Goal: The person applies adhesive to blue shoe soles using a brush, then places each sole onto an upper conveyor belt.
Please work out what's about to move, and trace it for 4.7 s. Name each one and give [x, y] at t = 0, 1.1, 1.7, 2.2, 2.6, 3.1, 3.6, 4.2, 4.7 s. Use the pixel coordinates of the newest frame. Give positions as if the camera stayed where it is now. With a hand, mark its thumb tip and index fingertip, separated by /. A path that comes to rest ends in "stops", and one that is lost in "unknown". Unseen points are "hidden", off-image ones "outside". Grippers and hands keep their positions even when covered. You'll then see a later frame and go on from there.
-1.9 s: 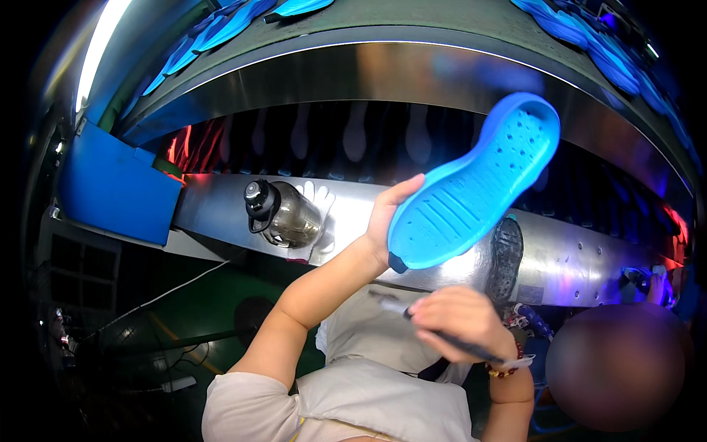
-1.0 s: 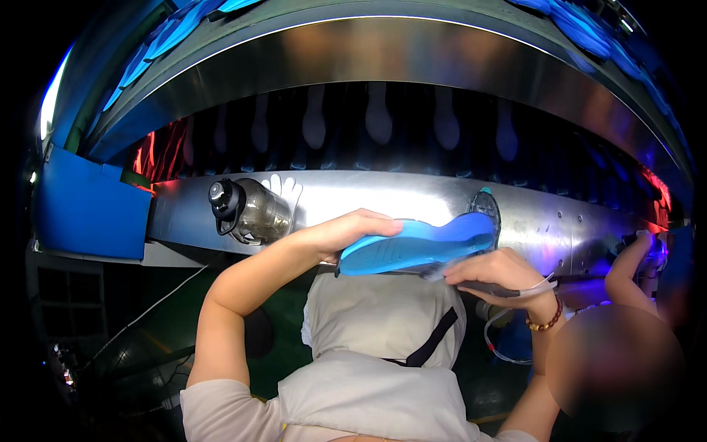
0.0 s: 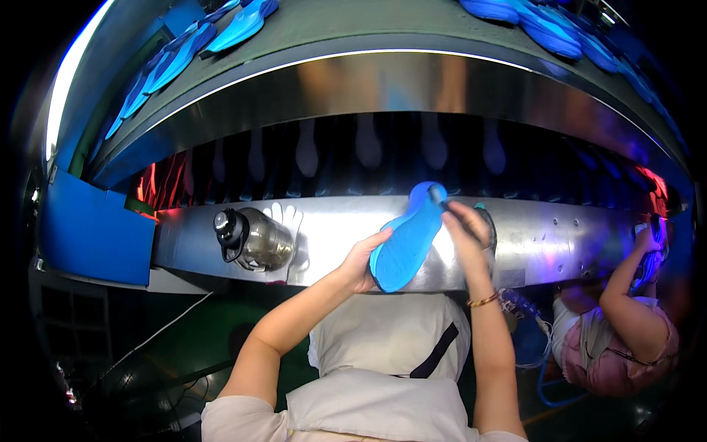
black-handled glue brush: [461, 219] [509, 267] [506, 268] [472, 252] [470, 227] [458, 169] [486, 222] [517, 302] [514, 308]
blue shoe sole: [409, 238] [392, 206] outside stops
left hand: [387, 228]/[404, 232] [333, 220]/[362, 213] [402, 192]/[419, 197] [321, 309]/[327, 319] [335, 345]/[332, 349] [355, 212]/[354, 217] [351, 245]/[352, 252] [344, 305]/[345, 311] [469, 101]/[479, 74]
right hand: [443, 218]/[446, 209] [534, 271]/[512, 263] [534, 276]/[512, 262] [506, 256]/[480, 248] [501, 227]/[476, 222] [495, 168]/[464, 165] [521, 228]/[492, 218] [546, 322]/[525, 299] [516, 312]/[520, 298]

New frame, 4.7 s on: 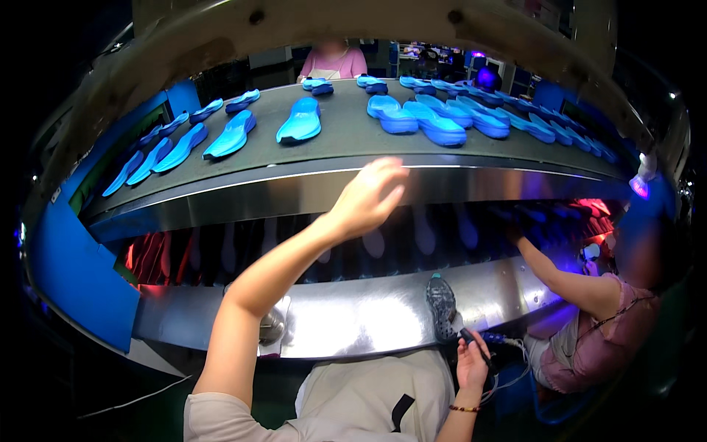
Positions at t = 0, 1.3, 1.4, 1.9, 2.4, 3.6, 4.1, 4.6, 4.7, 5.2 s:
black-handled glue brush: [471, 340] [437, 321] [434, 315] [411, 318] [425, 324] [426, 356] [421, 361] [414, 360] [427, 367] [429, 369]
blue shoe sole: [392, 114] [384, 330] [386, 334] [392, 334] [376, 328] [359, 286] [362, 282] [405, 289] [417, 303] [405, 346]
left hand: [397, 191]/[402, 174] [359, 310]/[401, 320] [353, 306]/[405, 320] [360, 315]/[398, 316] [345, 299]/[396, 310] [314, 273]/[379, 272] [318, 263]/[379, 267] [364, 295]/[395, 296] [374, 300]/[403, 303] [391, 329]/[402, 337]
right hand: [473, 342]/[473, 332] [443, 325]/[440, 314] [437, 318]/[434, 308] [401, 314]/[404, 305] [416, 329]/[414, 318] [416, 360]/[413, 347] [412, 363]/[408, 351] [411, 366]/[406, 353] [418, 370]/[412, 357] [427, 375]/[418, 365]

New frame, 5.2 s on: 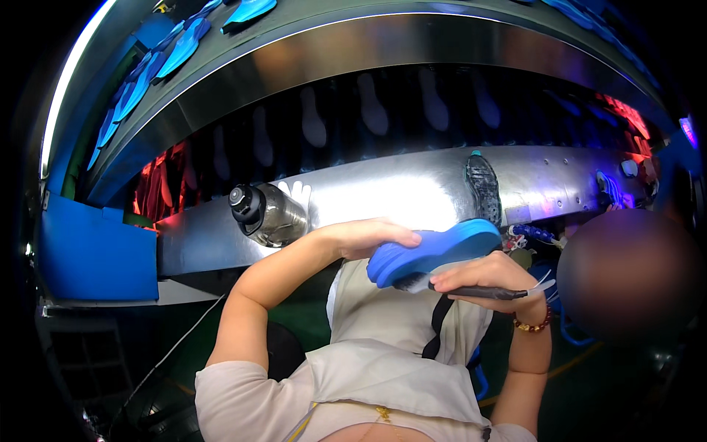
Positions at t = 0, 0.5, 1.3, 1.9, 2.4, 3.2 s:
black-handled glue brush: [462, 290] [472, 256] [459, 234] [442, 281] [456, 260] [454, 259]
blue shoe sole: [433, 253] [419, 236] [408, 220] [400, 203] [395, 182] [436, 153]
left hand: [415, 232]/[430, 239] [384, 211]/[404, 225] [381, 180]/[430, 193] [355, 167]/[420, 170] [348, 145]/[417, 151] [369, 161]/[419, 156]
right hand: [458, 296]/[448, 284] [466, 273]/[460, 258] [450, 239]/[450, 228] [427, 282]/[424, 271] [463, 273]/[458, 257] [451, 266]/[448, 248]

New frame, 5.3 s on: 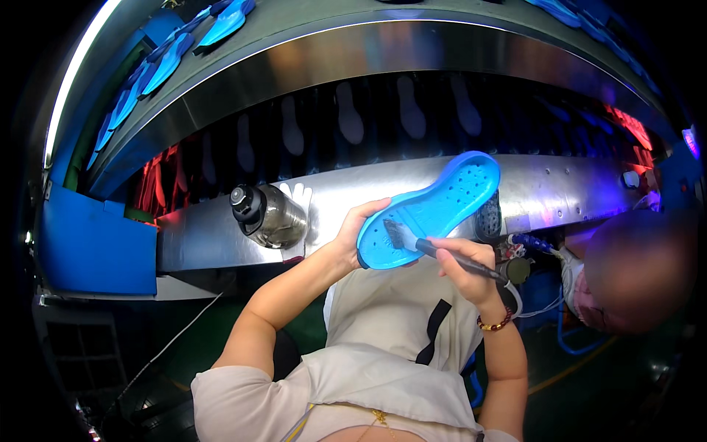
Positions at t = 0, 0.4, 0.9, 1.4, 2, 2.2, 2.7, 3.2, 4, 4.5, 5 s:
black-handled glue brush: [440, 252] [437, 252] [451, 253] [428, 270] [452, 215] [433, 221] [428, 249] [431, 242] [485, 233] [487, 245] [497, 240]
blue shoe sole: [431, 212] [424, 209] [416, 215] [417, 217] [408, 214] [403, 211] [384, 190] [390, 201] [272, 0] [267, 4] [267, 4]
left hand: [388, 196]/[419, 209] [383, 195]/[414, 207] [377, 198]/[409, 209] [379, 207]/[408, 216] [386, 207]/[412, 210] [392, 209]/[410, 209] [364, 199]/[386, 196] [352, 199]/[386, 197] [241, 23]/[282, 8] [375, 7]/outside outside
right hand: [438, 253]/[433, 242] [436, 255]/[436, 244] [446, 247]/[444, 236] [425, 266]/[424, 256] [452, 209]/[445, 207] [431, 213]/[428, 208] [427, 239]/[420, 235] [420, 233]/[418, 221] [512, 236]/[498, 230] [508, 247]/[497, 243] [523, 249]/[515, 243]

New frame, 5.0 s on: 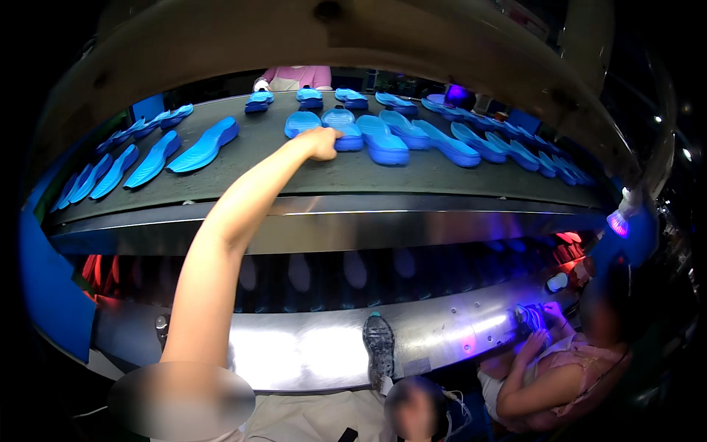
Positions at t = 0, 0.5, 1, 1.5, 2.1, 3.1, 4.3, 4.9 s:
black-handled glue brush: [389, 388] [385, 379] [381, 363] [389, 352] [382, 353] [382, 360] [360, 375] [316, 387]
blue shoe sole: [305, 126] [393, 132] [254, 166] [252, 162] [268, 167] [234, 181] [308, 391] [304, 388]
left hand: [334, 154]/[343, 135] [396, 168]/[393, 154] [216, 196]/[213, 176] [212, 198]/[210, 173] [239, 197]/[240, 171] [260, 189]/[248, 169] [264, 363]/[328, 364] [272, 369]/[308, 356]
right hand: [417, 394]/[409, 389] [417, 385]/[408, 381] [399, 361]/[388, 358] [393, 350]/[382, 346] [384, 350]/[375, 346] [387, 356]/[378, 351] [358, 379]/[353, 368] [306, 386]/[305, 378]

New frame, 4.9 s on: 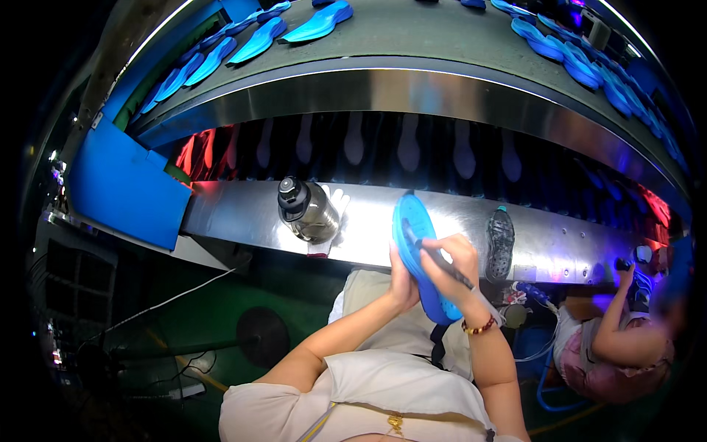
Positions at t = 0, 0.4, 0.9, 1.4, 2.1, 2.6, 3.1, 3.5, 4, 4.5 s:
black-handled glue brush: [439, 259] [475, 263] [460, 300] [461, 298] [473, 286] [472, 337] [478, 320] [487, 331] [450, 299] [451, 341]
blue shoe sole: [424, 259] [415, 260] [422, 254] [388, 215] [455, 208] [458, 275] [436, 281] [410, 266] [414, 245] [405, 245]
left hand: [386, 240]/[425, 232] [375, 231]/[433, 240] [374, 226]/[438, 232] [325, 213]/[408, 195] [401, 229]/[439, 218] [430, 257]/[450, 262] [409, 262]/[432, 264] [353, 224]/[395, 233] [375, 216]/[422, 212] [358, 210]/[417, 203]
right hand: [428, 256]/[429, 246] [456, 270]/[452, 260] [454, 303]/[449, 291] [455, 306]/[453, 291] [467, 293]/[463, 278] [464, 339]/[456, 327] [476, 329]/[469, 318] [479, 338]/[479, 324] [443, 298]/[442, 289] [450, 333]/[448, 323]

